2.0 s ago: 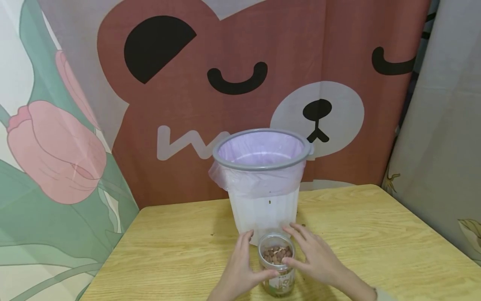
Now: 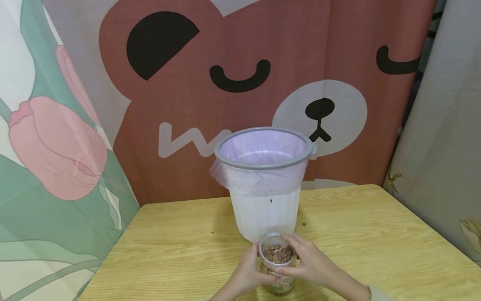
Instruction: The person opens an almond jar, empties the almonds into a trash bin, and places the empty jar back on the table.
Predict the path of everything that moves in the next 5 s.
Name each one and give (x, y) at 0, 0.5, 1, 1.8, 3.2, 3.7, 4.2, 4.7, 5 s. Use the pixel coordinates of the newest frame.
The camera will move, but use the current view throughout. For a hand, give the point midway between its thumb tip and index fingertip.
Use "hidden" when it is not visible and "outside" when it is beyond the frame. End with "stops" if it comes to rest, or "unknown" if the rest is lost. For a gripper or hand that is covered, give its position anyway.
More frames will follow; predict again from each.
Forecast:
clear plastic jar lid: (277, 249) (278, 249) (279, 249) (282, 248) (286, 249) (286, 252) stops
left hand: (278, 259) (279, 257) (279, 256) (282, 259) (286, 262) (287, 264) (284, 259) (292, 262) (292, 261)

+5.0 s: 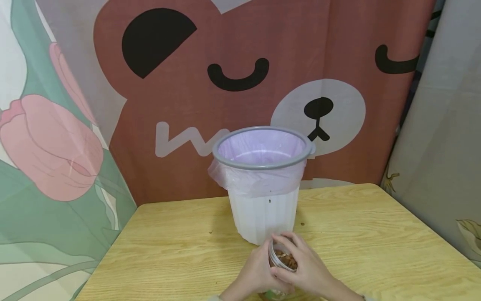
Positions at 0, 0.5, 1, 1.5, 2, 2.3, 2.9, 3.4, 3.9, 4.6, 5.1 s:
left hand: (291, 261) (293, 264) (291, 262) (292, 267) (293, 267) (292, 268) (293, 277) (293, 272) (293, 270) (296, 277) (295, 276)
right hand: (272, 251) (274, 254) (274, 254) (274, 261) (278, 260) (279, 261) (283, 256) stops

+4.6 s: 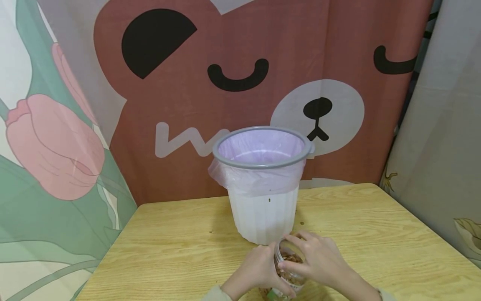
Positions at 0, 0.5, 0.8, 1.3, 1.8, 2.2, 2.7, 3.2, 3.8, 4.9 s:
right hand: (283, 252) (283, 254) (284, 257) (286, 272) (278, 257) (278, 250) (279, 253) (283, 258) (282, 261) (281, 255)

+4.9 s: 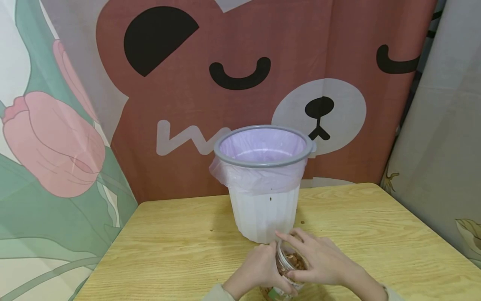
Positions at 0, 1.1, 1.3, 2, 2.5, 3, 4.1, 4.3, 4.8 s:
clear plastic jar lid: (295, 257) (297, 255) (297, 255) (302, 257) (303, 257) (306, 258) (311, 260) (312, 260) (315, 261)
right hand: (281, 254) (287, 253) (289, 255) (294, 258) (297, 257) (300, 258) (305, 261) (307, 261) (310, 263)

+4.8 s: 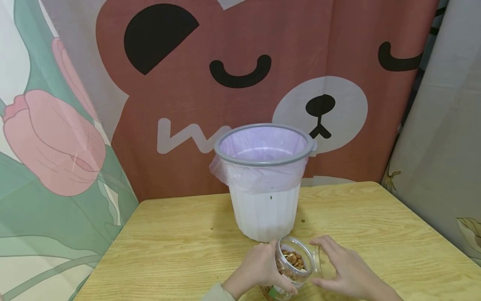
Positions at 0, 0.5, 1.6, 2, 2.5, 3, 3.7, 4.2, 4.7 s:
clear plastic jar lid: (316, 260) (320, 260) (330, 262) (331, 263) (333, 264) (334, 268) (333, 272) stops
right hand: (311, 261) (316, 262) (323, 264) (325, 265) (327, 267) (330, 270) (334, 277) (335, 278) (342, 284)

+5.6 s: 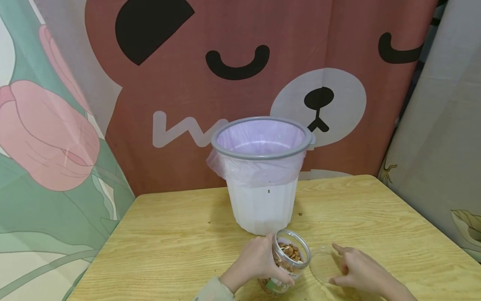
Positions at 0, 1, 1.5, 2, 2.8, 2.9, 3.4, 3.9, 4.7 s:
right hand: (340, 282) (342, 284) (342, 288) (343, 288) (335, 270) (336, 267) (335, 248) (332, 222) (327, 193)

